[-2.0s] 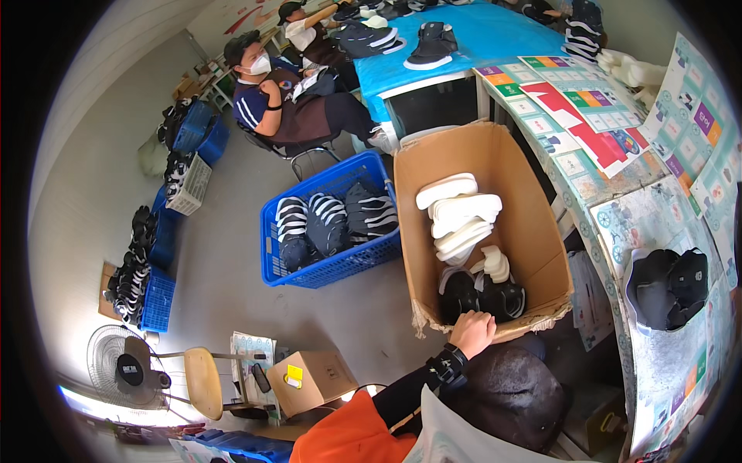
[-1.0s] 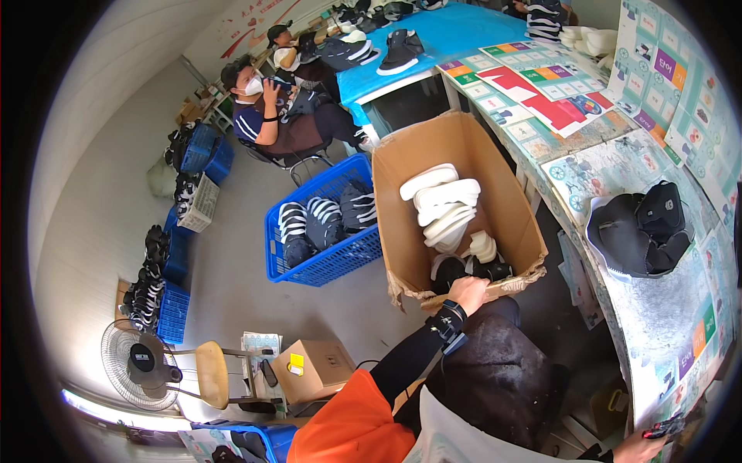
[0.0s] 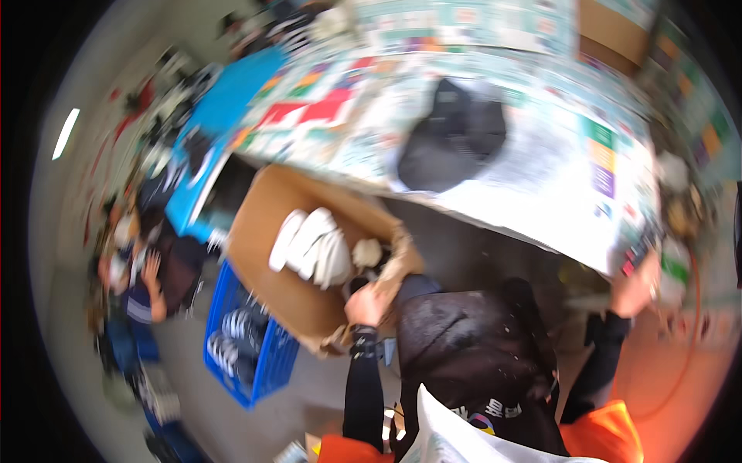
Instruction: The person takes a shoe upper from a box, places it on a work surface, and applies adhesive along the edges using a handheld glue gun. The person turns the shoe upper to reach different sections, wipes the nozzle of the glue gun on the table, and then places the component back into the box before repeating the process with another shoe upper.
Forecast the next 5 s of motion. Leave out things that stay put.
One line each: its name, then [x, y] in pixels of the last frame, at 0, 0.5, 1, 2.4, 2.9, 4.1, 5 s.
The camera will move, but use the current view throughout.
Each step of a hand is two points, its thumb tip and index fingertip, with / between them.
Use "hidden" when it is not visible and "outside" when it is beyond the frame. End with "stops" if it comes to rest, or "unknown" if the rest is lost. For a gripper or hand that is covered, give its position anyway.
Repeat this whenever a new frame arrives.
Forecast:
black shoe upper with white lining: [452, 139] [452, 139] [452, 139] [418, 133] [477, 158] [483, 162] [479, 163]
black and red glue gun with hoses: [639, 249] [636, 241] [647, 252] [640, 249] [603, 224] [575, 194] [565, 210]
left hand: [385, 293]/[376, 288] [393, 268]/[388, 251] [186, 374]/outside [390, 81]/[384, 67] [454, 128]/[455, 122] [475, 106]/[480, 107] [473, 107]/[474, 104]
right hand: [635, 257]/[653, 244] [627, 262]/[646, 243] [633, 251]/[655, 245] [631, 262]/[650, 251] [606, 252]/[600, 239] [582, 218]/[580, 217] [574, 239]/[570, 237]

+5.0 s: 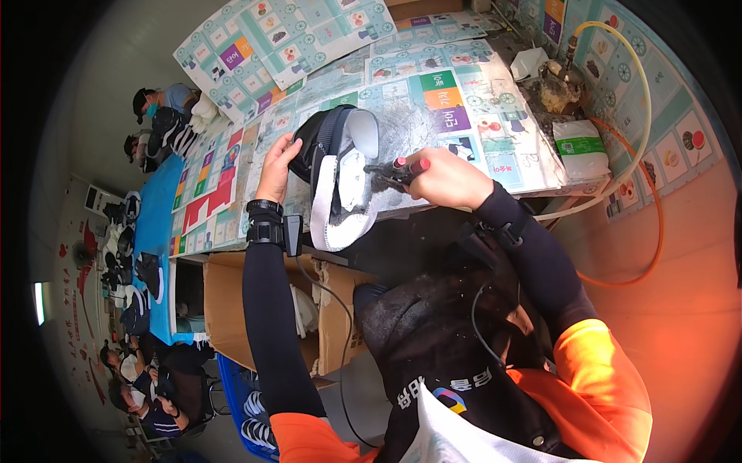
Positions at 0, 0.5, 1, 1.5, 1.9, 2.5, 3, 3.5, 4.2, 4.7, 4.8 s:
black shoe upper with white lining: [336, 176] [339, 176] [356, 158] [336, 161] [291, 161] [334, 165] [303, 191] stops
black and red glue gun with hoses: [394, 172] [394, 180] [500, 131] [496, 128] [518, 129] [532, 136] [525, 140] [526, 144] [525, 148] [523, 149] [529, 149]
left hand: [298, 140]/[302, 136] [301, 139]/[306, 134] [370, 147]/[366, 139] [310, 145]/[308, 144] [274, 116]/[275, 115] [317, 127]/[314, 130] [270, 171]/[252, 171] [324, 293]/[313, 297] [338, 298]/[334, 301] [357, 420]/[380, 390] [353, 417]/[359, 378]
right hand: [416, 190]/[416, 190] [419, 200]/[419, 198] [502, 154]/[496, 139] [505, 152]/[495, 147] [527, 153]/[515, 139] [529, 148]/[532, 131] [531, 151]/[535, 130] [527, 153]/[534, 135] [528, 156]/[535, 137] [528, 161]/[535, 141] [532, 163]/[539, 143]

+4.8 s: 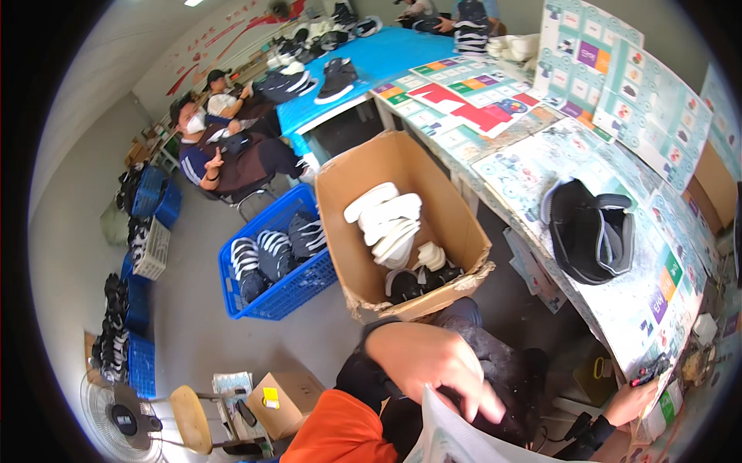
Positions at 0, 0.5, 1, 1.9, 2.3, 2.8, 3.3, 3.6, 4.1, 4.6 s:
black shoe upper with white lining: [589, 231] [589, 231] [589, 231] [589, 231] [589, 231] [589, 231] [600, 235] [625, 222] [637, 257] [635, 255]
black and red glue gun with hoses: [652, 370] [651, 366] [649, 372] [649, 367] [646, 362] [647, 364] [652, 387] [659, 393] [664, 327] [661, 328]
left hand: [450, 430]/[501, 410] [397, 241]/[473, 248] [505, 324]/[469, 322] [512, 289]/[514, 282] [281, 324]/[162, 289] [537, 218]/[539, 174] [618, 207]/[609, 196] [638, 174]/[636, 160] [664, 255]/[664, 242] [662, 260]/[663, 249]
right hand: [643, 380]/[658, 375] [641, 377]/[657, 370] [637, 386]/[656, 376] [638, 377]/[655, 371] [636, 376]/[654, 368] [639, 375]/[655, 368] [639, 397]/[659, 386] [643, 401]/[653, 388] [651, 343]/[652, 331] [654, 342]/[650, 332]

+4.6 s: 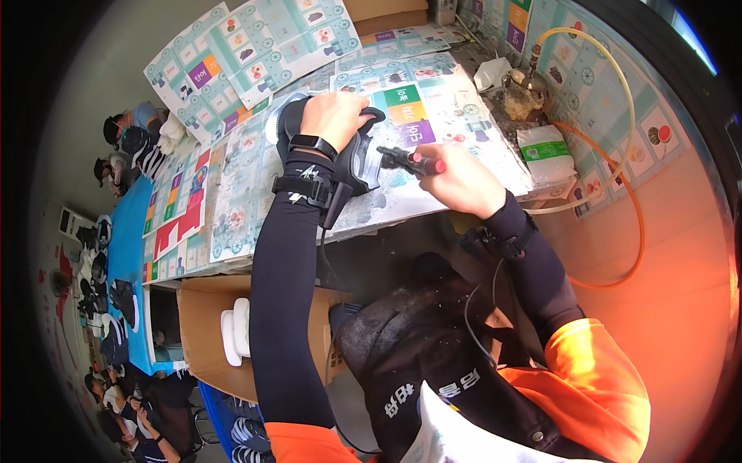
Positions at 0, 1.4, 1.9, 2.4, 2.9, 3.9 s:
black shoe upper with white lining: [342, 150] [321, 121] [315, 146] [315, 175] [316, 183] [300, 200]
black and red glue gun with hoses: [410, 162] [419, 156] [415, 172] [412, 184] [409, 193] [493, 152]
left hand: [369, 116]/[359, 111] [366, 125]/[360, 116] [342, 177]/[334, 163] [337, 222]/[329, 208] [338, 236]/[331, 218] [231, 240]/[221, 217]
right hand: [430, 170]/[420, 169] [435, 168]/[425, 163] [432, 186]/[423, 183] [425, 202]/[419, 194] [426, 215]/[419, 211] [355, 174]/[361, 172]

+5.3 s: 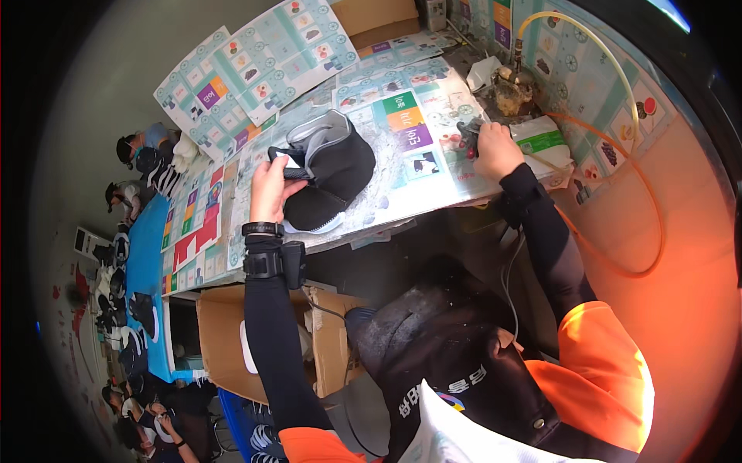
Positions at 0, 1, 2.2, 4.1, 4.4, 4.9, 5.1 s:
black shoe upper with white lining: [327, 171] [331, 174] [315, 179] [305, 163] [305, 184] [284, 183] [306, 212]
black and red glue gun with hoses: [472, 137] [428, 208] [429, 209] [433, 212] [421, 209] [445, 178] [499, 102]
left hand: [279, 160]/[284, 164] [295, 149]/[295, 163] [282, 149]/[272, 149] [269, 139]/[272, 129] [273, 156]/[278, 144] [247, 161]/[249, 148] [250, 198]/[255, 193]
right hand: [479, 156]/[482, 143] [440, 236]/[432, 226] [437, 236]/[428, 220] [440, 239]/[432, 225] [433, 231]/[426, 220] [460, 203]/[449, 178] [499, 125]/[495, 102]

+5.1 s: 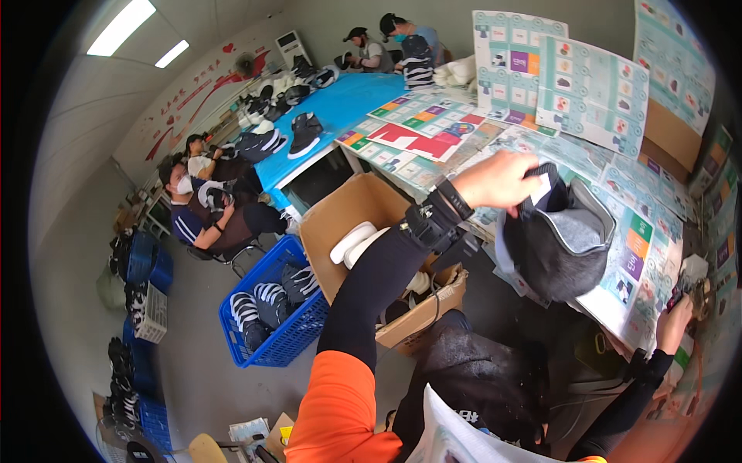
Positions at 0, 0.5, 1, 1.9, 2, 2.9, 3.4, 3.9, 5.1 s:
black shoe upper with white lining: [559, 235] [293, 75] hidden hidden hidden hidden hidden hidden hidden
black and red glue gun with hoses: [686, 295] [668, 300] stops
left hand: [538, 181]/[537, 179] [356, 150]/[337, 121] [354, 297]/[354, 283] [422, 331]/[434, 257] [471, 301]/[463, 252] [290, 255]/[270, 243] [282, 288]/[274, 272] [395, 325]/[384, 306] [431, 319]/[431, 286]
right hand: [672, 310]/[684, 292] [565, 288]/[553, 250] [456, 283]/[458, 258] [505, 313]/[471, 284] [499, 248]/[510, 280] [549, 280]/[563, 290] [550, 282]/[558, 297] [568, 258]/[572, 251] [422, 306]/[420, 293]

